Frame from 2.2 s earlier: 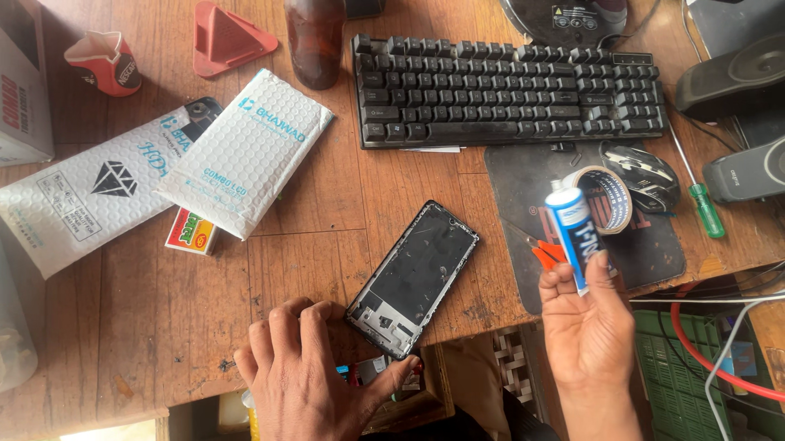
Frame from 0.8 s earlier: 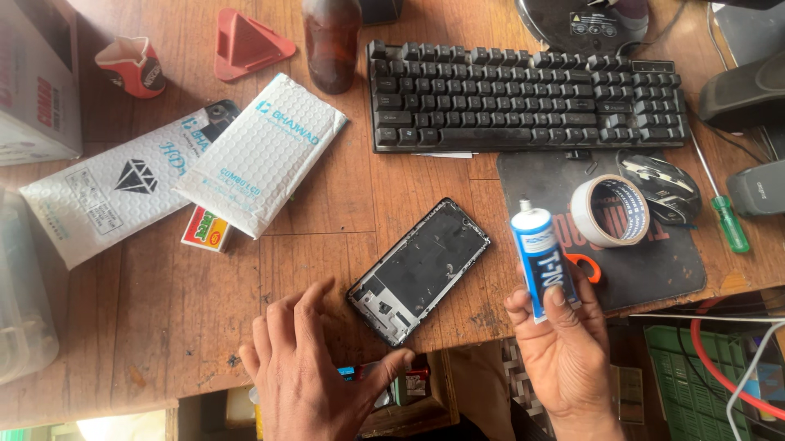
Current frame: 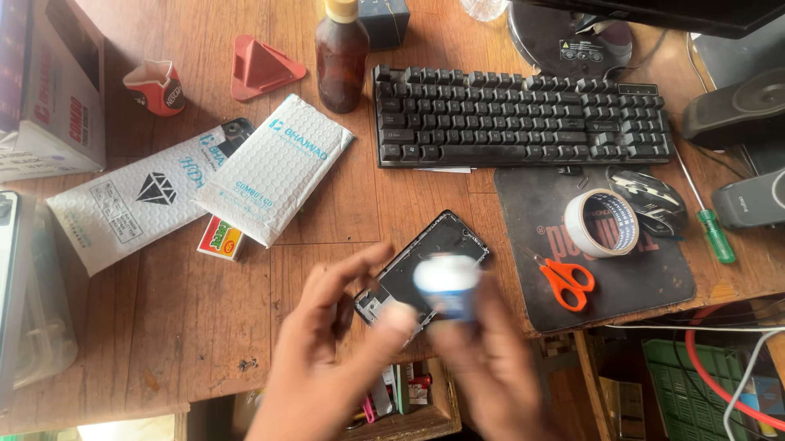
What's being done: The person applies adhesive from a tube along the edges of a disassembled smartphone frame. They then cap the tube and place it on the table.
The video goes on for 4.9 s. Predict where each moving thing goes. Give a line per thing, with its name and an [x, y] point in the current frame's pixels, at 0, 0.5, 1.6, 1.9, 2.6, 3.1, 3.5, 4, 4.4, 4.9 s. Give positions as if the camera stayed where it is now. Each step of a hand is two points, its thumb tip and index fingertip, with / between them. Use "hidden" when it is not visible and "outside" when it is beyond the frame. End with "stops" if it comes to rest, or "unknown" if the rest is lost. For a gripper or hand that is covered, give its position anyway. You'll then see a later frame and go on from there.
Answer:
blue and white T-7000 glue tube: [449, 289] [326, 296] [366, 313] [367, 313] [373, 310] [374, 310] [376, 310] [376, 309] [376, 309] [382, 293]
left hand: [394, 307]/[383, 253] [301, 250]/[341, 249] [419, 317]/[381, 311] [414, 321]/[381, 311] [417, 323]/[386, 311] [416, 320]/[388, 305] [417, 322]/[387, 308] [418, 323]/[387, 309] [416, 322]/[389, 306] [386, 320]/[377, 281]
right hand: [446, 327]/[448, 268] [393, 319]/[402, 269] [448, 282]/[437, 269] [442, 289]/[427, 283] [441, 286]/[427, 280] [442, 285]/[428, 280] [442, 287]/[429, 279] [443, 284]/[430, 279] [441, 283]/[427, 278] [443, 291]/[443, 274]

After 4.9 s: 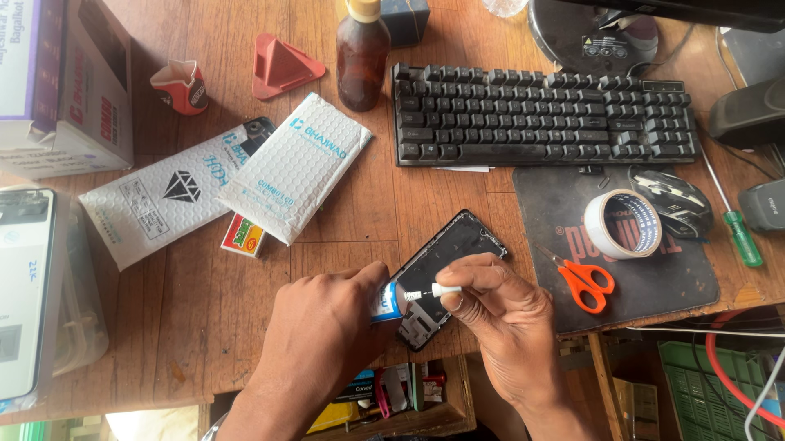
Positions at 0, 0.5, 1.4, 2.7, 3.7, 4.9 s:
blue and white T-7000 glue tube: [385, 301] [408, 291] [408, 274] [371, 215] [349, 210] [352, 205]
small white glue cap: [445, 289] [445, 290] [440, 272] [395, 188] [370, 148] [372, 143]
left hand: [390, 328]/[381, 289] [399, 303]/[397, 274] [390, 279]/[391, 260] [380, 241]/[367, 182] [353, 224]/[330, 191] [75, 278]/[27, 261]
right hand: [447, 299]/[447, 282] [449, 300]/[447, 281] [433, 274]/[439, 265] [456, 219]/[460, 188] [515, 259]/[516, 245] [595, 277]/[609, 259]

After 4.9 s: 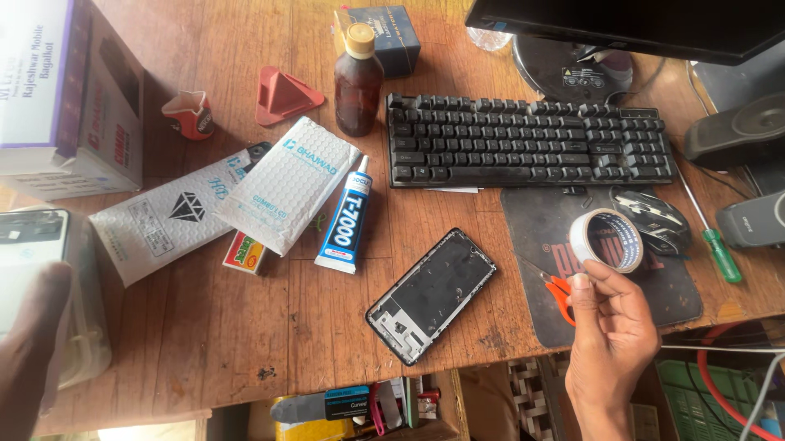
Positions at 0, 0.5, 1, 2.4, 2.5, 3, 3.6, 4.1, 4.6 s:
black disassembled smartphone frame: [432, 295] [432, 295] [432, 295] [432, 295] [432, 295] [432, 295] [448, 285] [448, 289] [429, 249]
replacement phone screen with flex cable: [24, 269] [23, 281] [26, 278] [440, 359] [454, 357] [617, 291] [599, 285] [585, 288] [575, 270]
left hand: [87, 293]/[43, 278] [80, 286]/[72, 284] [76, 293]/[68, 293] [461, 420]/[512, 404] [459, 413]/[517, 409] [444, 301]/[397, 225] [448, 305]/[420, 244] [451, 302]/[431, 256] [431, 237]/[429, 213]
right hand: [578, 282]/[591, 265] [561, 280]/[571, 263] [556, 281]/[564, 265] [526, 390]/[453, 388] [516, 397]/[450, 380] [630, 329]/[611, 292] [605, 317]/[598, 277] [592, 318]/[588, 287] [583, 306]/[582, 271]

